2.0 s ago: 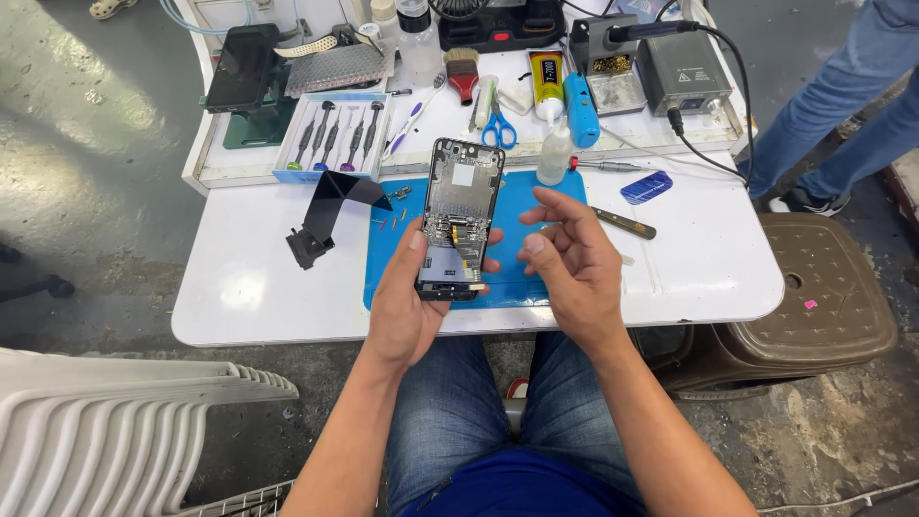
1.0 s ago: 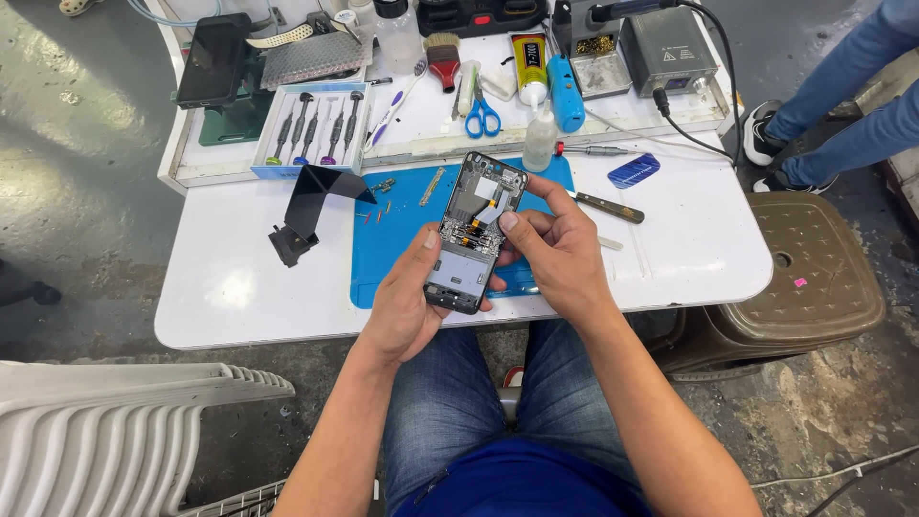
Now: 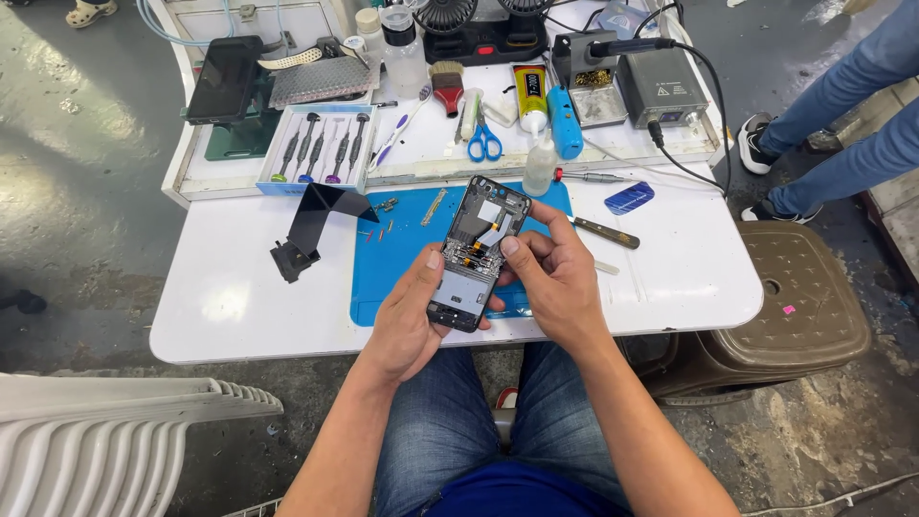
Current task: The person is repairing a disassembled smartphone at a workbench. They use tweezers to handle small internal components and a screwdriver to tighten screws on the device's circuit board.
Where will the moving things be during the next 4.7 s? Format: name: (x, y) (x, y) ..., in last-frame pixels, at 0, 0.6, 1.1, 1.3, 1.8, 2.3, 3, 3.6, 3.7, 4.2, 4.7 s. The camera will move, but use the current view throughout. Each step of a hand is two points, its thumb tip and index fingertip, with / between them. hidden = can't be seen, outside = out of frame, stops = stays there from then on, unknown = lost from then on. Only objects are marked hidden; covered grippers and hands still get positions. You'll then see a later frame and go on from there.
disassembled foldable smartphone: (477, 254) (476, 254) (474, 254) (471, 254) (472, 251) (491, 252) (475, 262) (468, 264) (461, 262) (447, 270) (450, 272)
silver metal tweezers: (603, 267) (603, 267) (603, 267) (603, 267) (603, 267) (603, 267) (603, 267) (603, 267) (603, 267) (556, 260) (544, 267)
left hand: (435, 259)/(476, 243) (436, 261)/(478, 245) (438, 256)/(471, 240) (435, 252)/(473, 242) (434, 253)/(472, 241) (497, 291)/(447, 226) (496, 300)/(446, 230) (506, 296)/(443, 215) (492, 291)/(440, 214) (466, 284)/(436, 223) (469, 287)/(442, 225)
right hand: (508, 242)/(516, 204) (507, 241)/(541, 186) (491, 246)/(488, 227) (487, 248)/(492, 241) (486, 259)/(484, 256) (532, 242)/(530, 222) (515, 242)/(511, 205) (494, 263)/(472, 281) (508, 261)/(493, 255) (575, 265)/(575, 260) (550, 259)/(530, 263)

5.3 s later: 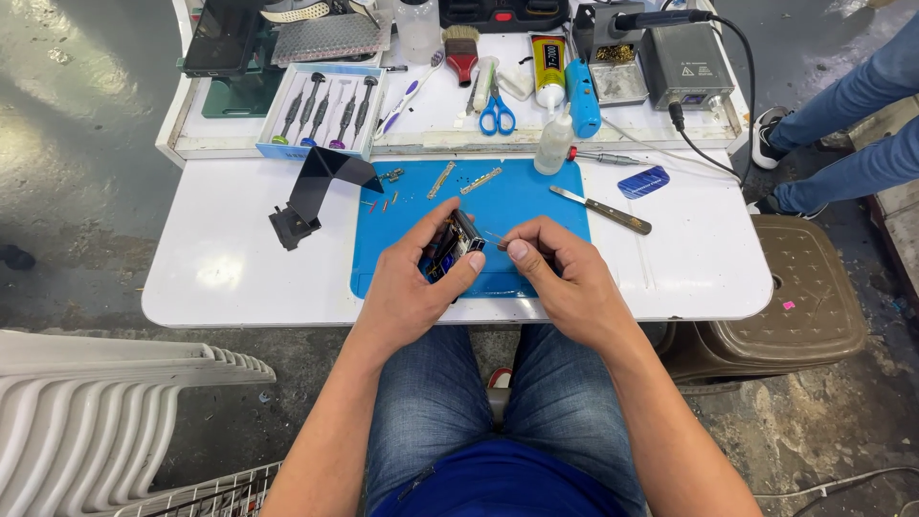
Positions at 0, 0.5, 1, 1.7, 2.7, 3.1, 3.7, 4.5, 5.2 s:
disassembled foldable smartphone: (452, 247) (453, 246) (453, 246) (452, 244) (455, 236) (453, 238) (484, 260) (495, 256) (470, 245)
silver metal tweezers: (514, 247) (514, 245) (516, 243) (519, 241) (519, 259) (553, 255) (536, 249) (528, 242) (524, 268)
left hand: (476, 258)/(456, 201) (480, 257)/(457, 202) (488, 256)/(459, 205) (489, 253)/(459, 206) (484, 267)/(447, 187) (482, 266)/(437, 192) (459, 258)/(489, 240) (503, 296)/(495, 212) (493, 269)/(471, 198)
right hand: (515, 240)/(499, 250) (515, 238)/(502, 246) (514, 241)/(504, 247) (511, 242)/(514, 234) (513, 256)/(511, 252) (539, 256)/(530, 242) (512, 246)/(502, 234) (513, 236)/(501, 206) (522, 264)/(517, 262)

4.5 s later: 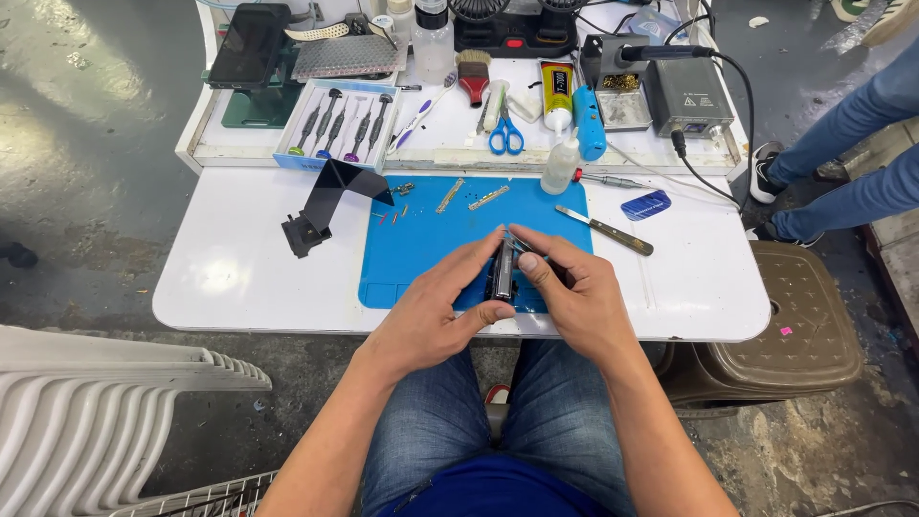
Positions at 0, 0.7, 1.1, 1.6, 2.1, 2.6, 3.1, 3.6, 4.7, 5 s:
disassembled foldable smartphone: (504, 270) (481, 259) (479, 259) (478, 260) (476, 260) (474, 261) (472, 263) (472, 263) (469, 264) (462, 254)
silver metal tweezers: (540, 257) (536, 282) (535, 277) (532, 283) (531, 281) (531, 287) (533, 289) (534, 285) (532, 287) (544, 274)
left hand: (511, 309)/(506, 228) (502, 282)/(483, 214) (504, 284)/(477, 213) (503, 284)/(478, 212) (506, 279)/(482, 214) (505, 278)/(480, 218) (505, 277)/(482, 218) (502, 280)/(482, 220) (502, 285)/(479, 218) (496, 283)/(457, 205)
right hand: (522, 252)/(511, 222) (530, 279)/(525, 277) (523, 281)/(517, 272) (517, 286)/(507, 278) (519, 283)/(512, 278) (523, 283)/(511, 278) (521, 284)/(517, 287) (513, 282)/(510, 286) (510, 286)/(507, 289) (537, 275)/(528, 272)

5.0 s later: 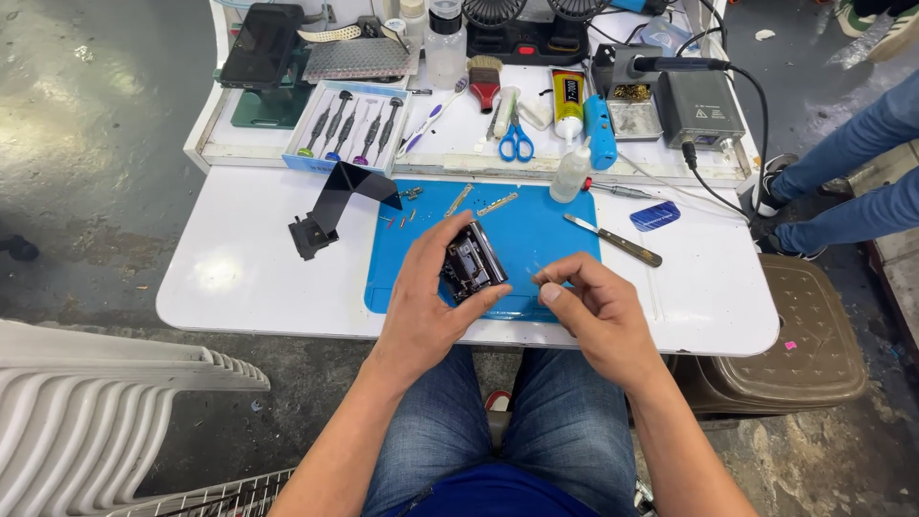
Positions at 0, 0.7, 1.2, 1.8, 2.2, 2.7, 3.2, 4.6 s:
silver metal tweezers: (553, 283) (557, 266) (533, 288) (559, 269) (583, 285) stops
dark-handled pry knife: (613, 238) (613, 238) (613, 238) (613, 238) (611, 238) (573, 282) (581, 285) (552, 316)
left hand: (506, 291)/(469, 212) (490, 283)/(457, 217) (500, 288)/(464, 216) (493, 279)/(443, 215) (490, 275)/(444, 208) (489, 276)/(443, 210) (499, 286)/(474, 217) (500, 275)/(491, 228)
right hand: (547, 284)/(538, 281) (555, 269)/(549, 251) (526, 288)/(520, 291) (554, 270)/(557, 266) (622, 253)/(631, 239) (554, 284)/(553, 273) (537, 285)/(545, 268) (511, 289)/(508, 282)

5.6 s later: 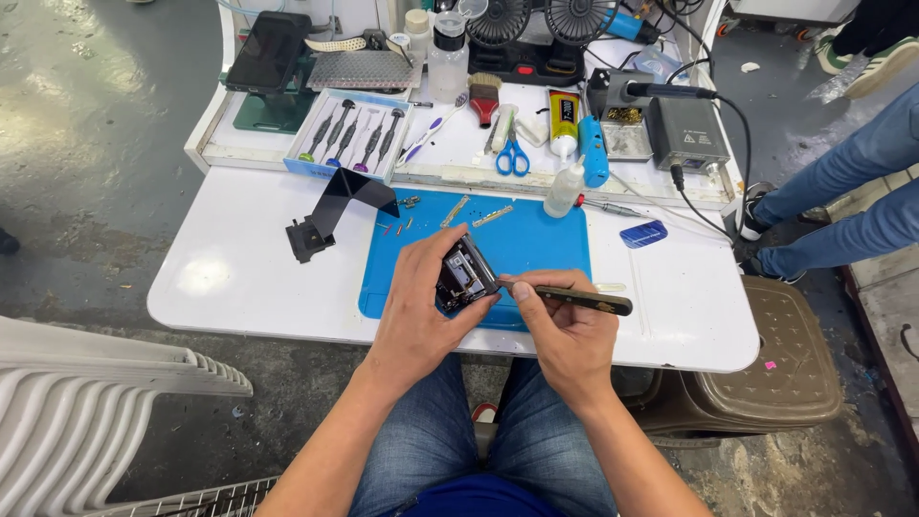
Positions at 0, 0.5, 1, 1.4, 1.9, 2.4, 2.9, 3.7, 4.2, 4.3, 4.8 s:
disassembled foldable smartphone: (464, 274) (274, 402) (361, 342) (439, 287) (451, 287) (452, 285) (451, 278) (438, 285) (460, 286) (468, 284) (472, 277)
dark-handled pry knife: (566, 294) (378, 385) (437, 372) (489, 361) (501, 366) (498, 371) (580, 245) (596, 254) stops
left hand: (494, 298)/(464, 226) (313, 408)/(262, 351) (264, 415)/(201, 361) (467, 308)/(429, 242) (481, 304)/(447, 239) (480, 302)/(443, 240) (480, 303)/(448, 235) (405, 247)/(445, 244) (429, 258)/(466, 265) (435, 263)/(471, 275) (429, 263)/(476, 277)
right hand: (516, 287)/(522, 282) (338, 388)/(332, 382) (259, 480)/(224, 435) (477, 351)/(463, 321) (493, 327)/(477, 318) (490, 313)/(470, 313) (591, 274)/(593, 269) (437, 322)/(461, 234) (525, 279)/(533, 269) (542, 268)/(540, 281) (535, 227)/(523, 257)

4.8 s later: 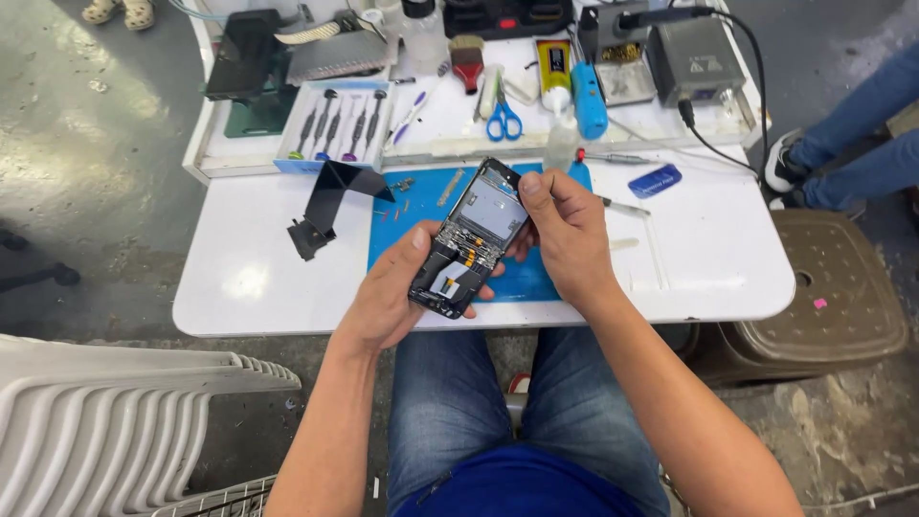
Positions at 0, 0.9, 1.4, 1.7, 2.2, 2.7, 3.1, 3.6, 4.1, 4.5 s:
disassembled foldable smartphone: (471, 240) (457, 222) (435, 225) (448, 232) (454, 236) (445, 241) (445, 241) (475, 256) (487, 257) (490, 260)
left hand: (423, 231)/(475, 239) (408, 225)/(461, 228) (446, 264)/(435, 196) (460, 275)/(451, 205) (465, 279)/(460, 205) (456, 271)/(458, 209) (451, 262)/(465, 215) (472, 273)/(433, 188) (485, 290)/(480, 243) (493, 289)/(481, 225)
right hand: (531, 178)/(524, 212) (507, 203)/(505, 189) (470, 236)/(466, 246) (475, 240)/(472, 248) (475, 238)/(474, 246) (476, 244)/(483, 253) (470, 242)/(479, 257) (516, 239)/(506, 253) (538, 227)/(507, 233) (536, 219)/(506, 215)

